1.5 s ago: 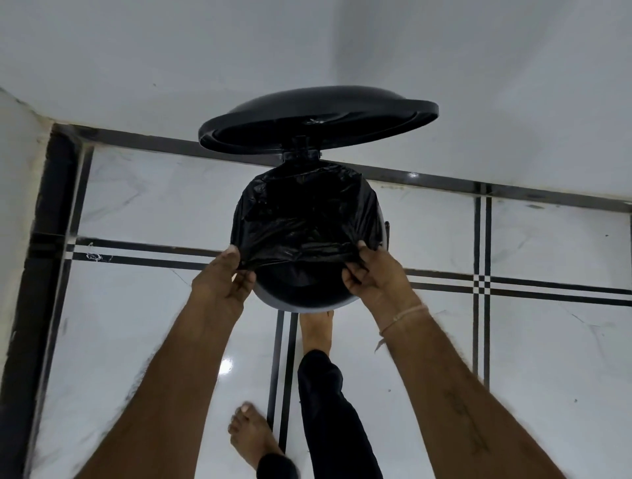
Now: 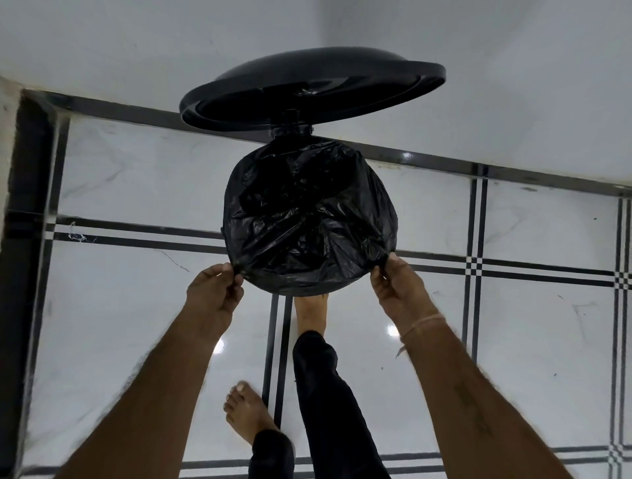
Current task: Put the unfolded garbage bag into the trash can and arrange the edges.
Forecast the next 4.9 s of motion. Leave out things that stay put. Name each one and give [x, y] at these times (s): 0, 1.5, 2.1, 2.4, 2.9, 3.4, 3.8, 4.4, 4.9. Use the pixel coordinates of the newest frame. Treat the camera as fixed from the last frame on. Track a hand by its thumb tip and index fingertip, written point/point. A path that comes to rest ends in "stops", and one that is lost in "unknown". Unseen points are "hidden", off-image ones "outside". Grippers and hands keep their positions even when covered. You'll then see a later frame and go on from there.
left hand: [233, 266]/[231, 265] [226, 235]/[238, 244] [226, 230]/[244, 235] [226, 230]/[248, 232] [226, 233]/[247, 236] [227, 231]/[247, 236] [226, 230]/[247, 236] [232, 162]/[240, 183] [239, 161]/[246, 179]
right hand: [383, 255]/[381, 256] [378, 227]/[371, 232] [392, 222]/[386, 238] [269, 228]/[272, 218] [287, 231]/[295, 225] [278, 242]/[294, 230] [292, 231]/[296, 221] [357, 149]/[358, 154] [348, 148]/[347, 159]

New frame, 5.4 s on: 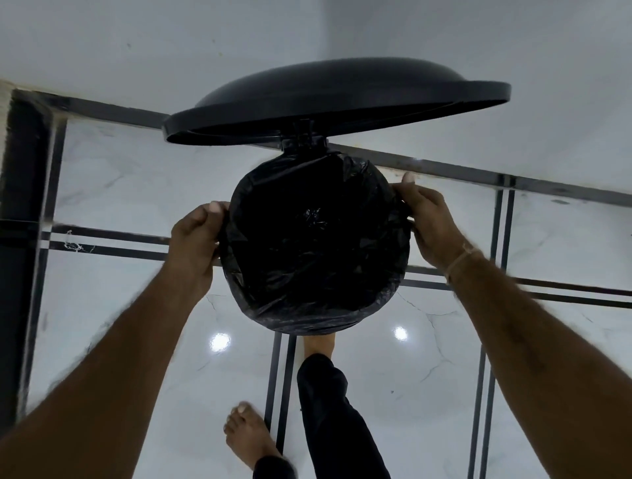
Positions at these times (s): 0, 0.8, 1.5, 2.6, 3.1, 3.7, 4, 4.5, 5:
left hand: [222, 202]/[238, 212] [217, 209]/[245, 226] [262, 163]/[261, 172] [228, 204]/[240, 221] [224, 243]/[228, 251] [228, 267]/[246, 260] [240, 292]/[259, 283] [252, 290]/[247, 280] [241, 293]/[257, 284]
right hand: [398, 184]/[379, 199] [391, 184]/[377, 206] [353, 154]/[351, 166] [380, 172]/[371, 194] [397, 201]/[373, 212] [404, 236]/[388, 241] [404, 254]/[392, 260] [406, 255]/[393, 257] [404, 265]/[391, 269]

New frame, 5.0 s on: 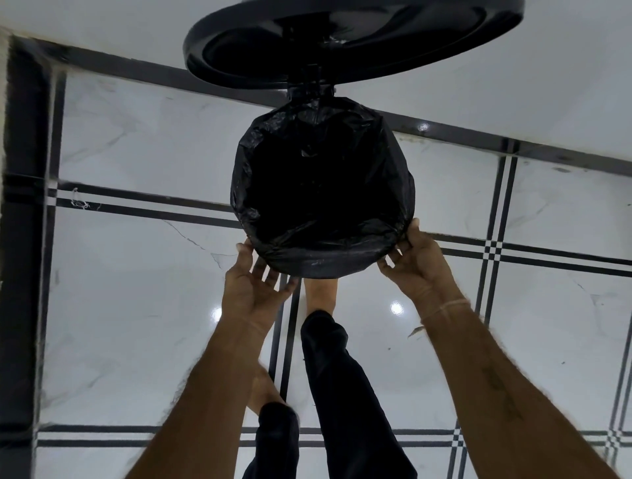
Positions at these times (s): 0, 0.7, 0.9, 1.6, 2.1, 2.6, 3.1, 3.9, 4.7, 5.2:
left hand: [251, 242]/[266, 235] [271, 258]/[287, 252] [263, 251]/[289, 247] [261, 237]/[268, 227] [246, 219]/[259, 219] [244, 203]/[263, 211] [243, 203]/[266, 207] [240, 203]/[262, 209] [258, 241]/[278, 238] [258, 247]/[276, 243]
right hand: [408, 218]/[395, 222] [387, 243]/[368, 241] [394, 245]/[370, 244] [399, 214]/[388, 212] [401, 199]/[397, 206] [403, 197]/[387, 206] [300, 217]/[302, 209] [368, 212]/[363, 204] [402, 225]/[385, 225] [373, 252]/[366, 251]

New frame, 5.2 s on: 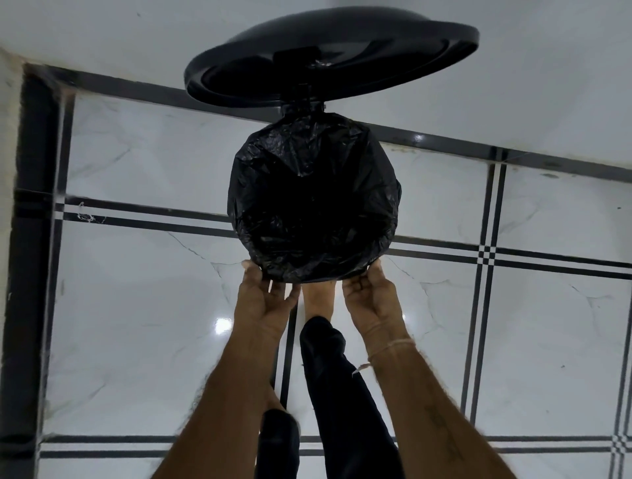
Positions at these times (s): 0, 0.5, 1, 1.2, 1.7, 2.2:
black trash can lid: [331, 57] [331, 57] [331, 57] [334, 42] [313, 183] [312, 205]
left hand: [255, 254]/[272, 250] [294, 272]/[303, 267] [170, 129]/[190, 154] [183, 9]/[196, 41] [278, 194]/[232, 161] [292, 248]/[240, 210]
right hand: [364, 257]/[358, 256] [366, 257]/[345, 257] [478, 91]/[468, 95] outside/[449, 18] [375, 186]/[396, 169] [348, 228]/[388, 199]

